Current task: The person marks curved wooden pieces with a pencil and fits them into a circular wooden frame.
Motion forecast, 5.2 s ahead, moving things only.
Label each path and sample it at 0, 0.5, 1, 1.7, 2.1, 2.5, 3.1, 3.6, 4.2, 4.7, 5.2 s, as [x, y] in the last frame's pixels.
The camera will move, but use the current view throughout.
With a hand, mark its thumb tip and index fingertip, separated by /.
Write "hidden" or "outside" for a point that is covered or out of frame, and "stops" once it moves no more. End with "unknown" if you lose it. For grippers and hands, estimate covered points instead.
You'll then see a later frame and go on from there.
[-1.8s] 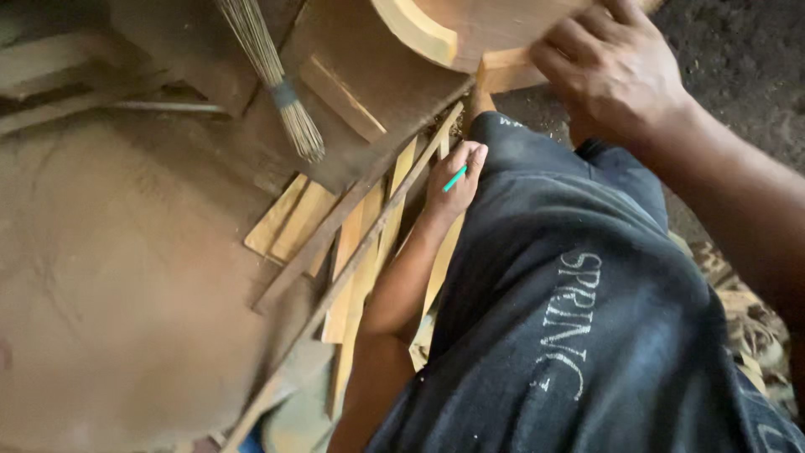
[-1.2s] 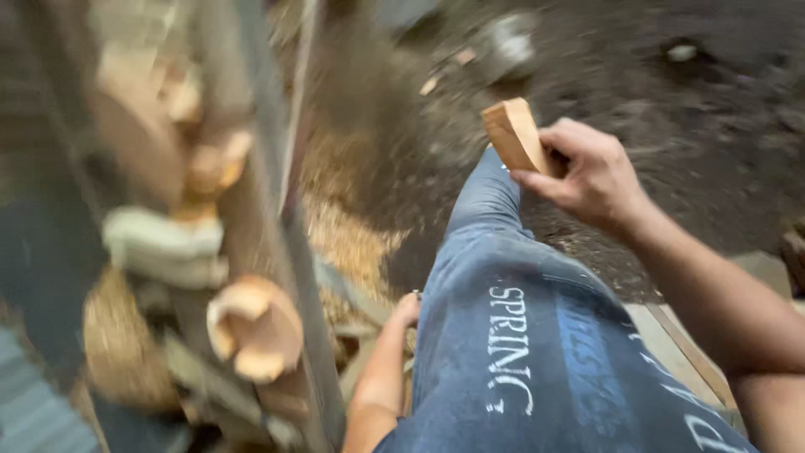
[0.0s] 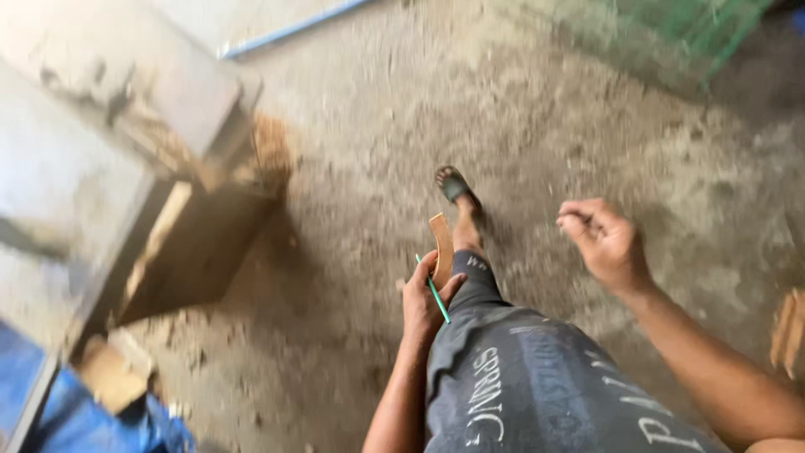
green pencil: [433, 288] [381, 69] outside [250, 166] [144, 269] [102, 271] [94, 267] [101, 265] stops
curved wooden piece: [443, 248] [376, 32] outside [206, 155] [102, 240] [82, 259] [70, 260] [81, 256] [82, 255] [90, 249] [72, 247]
left hand: [461, 281]/[440, 254] [396, 43]/[372, 37] outside [245, 135]/[213, 162] [140, 247]/[118, 261] [104, 259]/[85, 269] [92, 255]/[84, 265] [99, 252]/[92, 263] [104, 249]/[94, 260] [100, 247]/[88, 257] [102, 254]/[85, 257]
right hand: [566, 221]/[563, 212] outside unknown

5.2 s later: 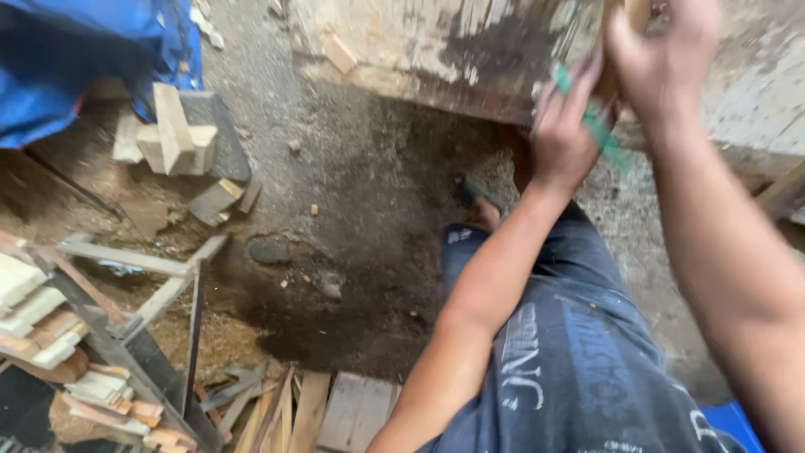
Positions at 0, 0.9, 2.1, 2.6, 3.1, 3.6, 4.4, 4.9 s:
green pencil: [591, 120] [528, 165] [534, 134] [541, 125] [539, 116] [533, 115] [531, 111] [519, 122]
curved wooden piece: [620, 31] [539, 95] [540, 82] [545, 81] [548, 76] [545, 64] [542, 60] [575, 77]
left hand: [602, 100]/[592, 67] [554, 141]/[530, 120] [550, 107]/[525, 87] [556, 96]/[531, 78] [557, 86]/[535, 68] [552, 82]/[532, 66] [547, 75]/[530, 62] [552, 94]/[533, 63]
right hand: [626, 49]/[659, 5] [558, 148]/[561, 123] [556, 111]/[554, 88] [556, 104]/[552, 80] [559, 97]/[556, 77] [558, 86]/[557, 69] [556, 81]/[550, 63] [562, 105]/[571, 86]

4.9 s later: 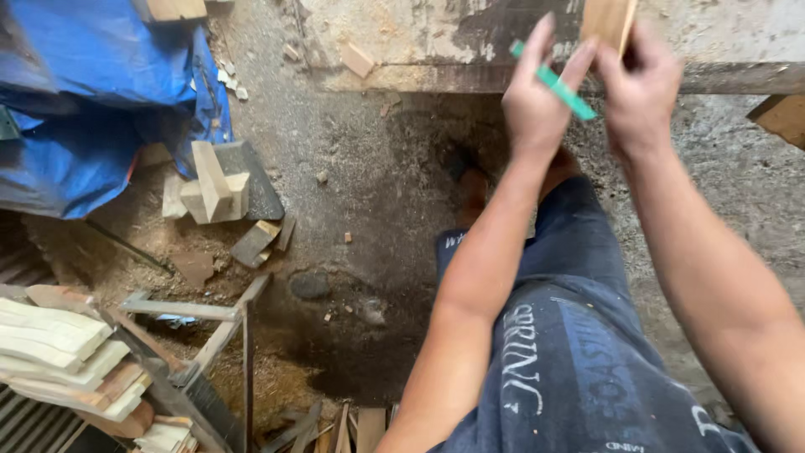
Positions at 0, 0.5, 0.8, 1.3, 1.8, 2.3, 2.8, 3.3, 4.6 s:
green pencil: [553, 82] [443, 92] [451, 81] [463, 63] [461, 59] [459, 48] [468, 51] [467, 22] outside
curved wooden piece: [608, 23] [472, 35] [478, 30] [490, 11] outside outside outside outside outside
left hand: [585, 44]/[560, 19] [458, 76]/[446, 41] [468, 59]/[461, 26] [482, 46]/[476, 8] [480, 41]/[475, 4] [478, 30]/outside [484, 33]/outside outside outside
right hand: [598, 55]/[605, 33] [530, 185]/[539, 148] [592, 231]/[601, 207] [594, 236]/[604, 215] [600, 238]/[612, 216] [602, 240]/[616, 220] [604, 242]/[618, 222] [607, 241]/[623, 221] outside

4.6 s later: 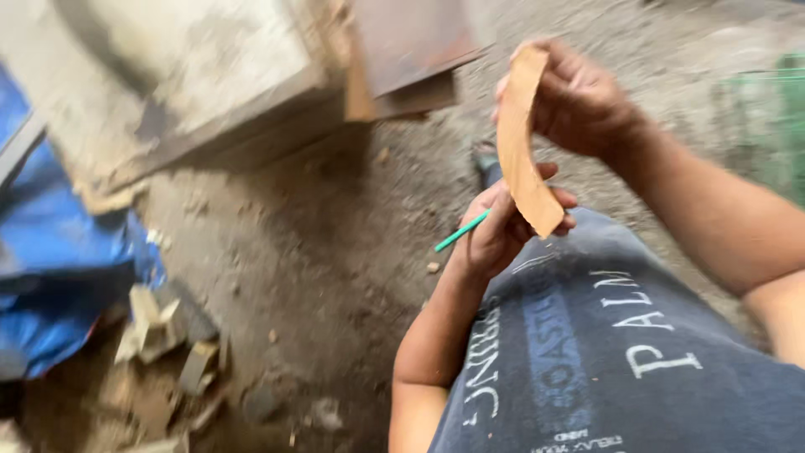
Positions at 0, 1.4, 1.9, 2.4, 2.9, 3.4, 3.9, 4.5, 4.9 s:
green pencil: [462, 230] outside outside [796, 258] outside hidden hidden outside outside
curved wooden piece: [518, 141] outside outside [725, 181] [554, 424] outside outside outside outside
left hand: [501, 185]/[547, 169] outside outside [797, 211]/[742, 181] outside/[583, 447] outside outside outside outside

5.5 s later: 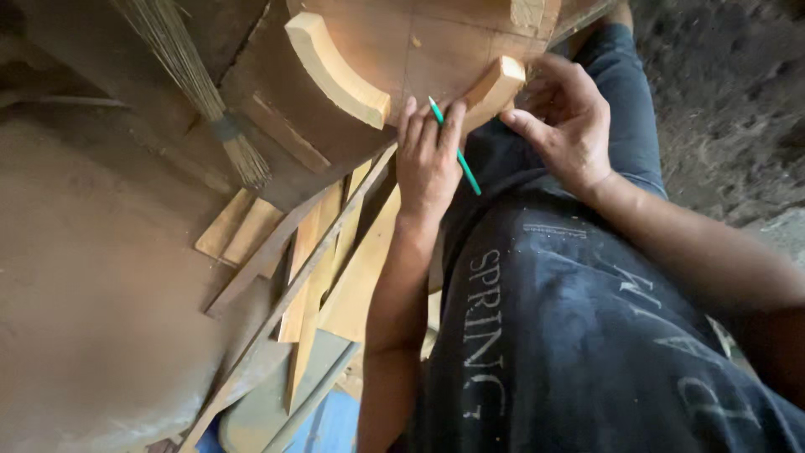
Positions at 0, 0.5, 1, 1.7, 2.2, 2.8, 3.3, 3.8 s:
green pencil: [454, 146] [457, 145] [456, 143] [409, 175] [439, 130] [455, 112] [417, 140] [387, 137]
curved wooden piece: [484, 101] [485, 102] [487, 102] [468, 105] [484, 89] [489, 94] [473, 92] [448, 78]
left hand: [457, 132]/[460, 104] [465, 127]/[464, 98] [464, 131]/[467, 96] [410, 150]/[397, 138] [429, 107]/[419, 103] [436, 96]/[431, 97] [413, 118]/[404, 107] [391, 111]/[381, 98]
right hand: [509, 122]/[534, 75] [499, 109]/[517, 80] [498, 104]/[516, 75] [508, 97]/[518, 61] [535, 74]/[531, 64] [513, 96]/[514, 108] [525, 79]/[535, 72] [476, 69]/[505, 33]

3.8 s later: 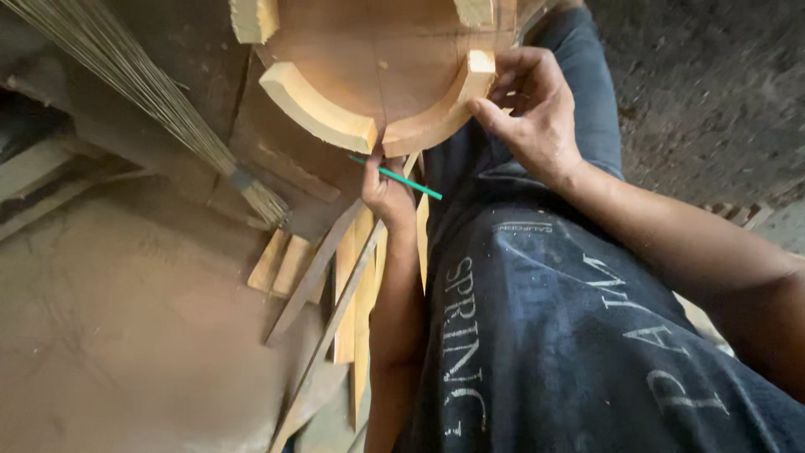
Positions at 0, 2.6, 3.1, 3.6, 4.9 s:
green pencil: [396, 177] hidden [390, 235] [413, 179] [325, 215]
curved wooden piece: [444, 120] hidden [474, 124] [467, 109] hidden

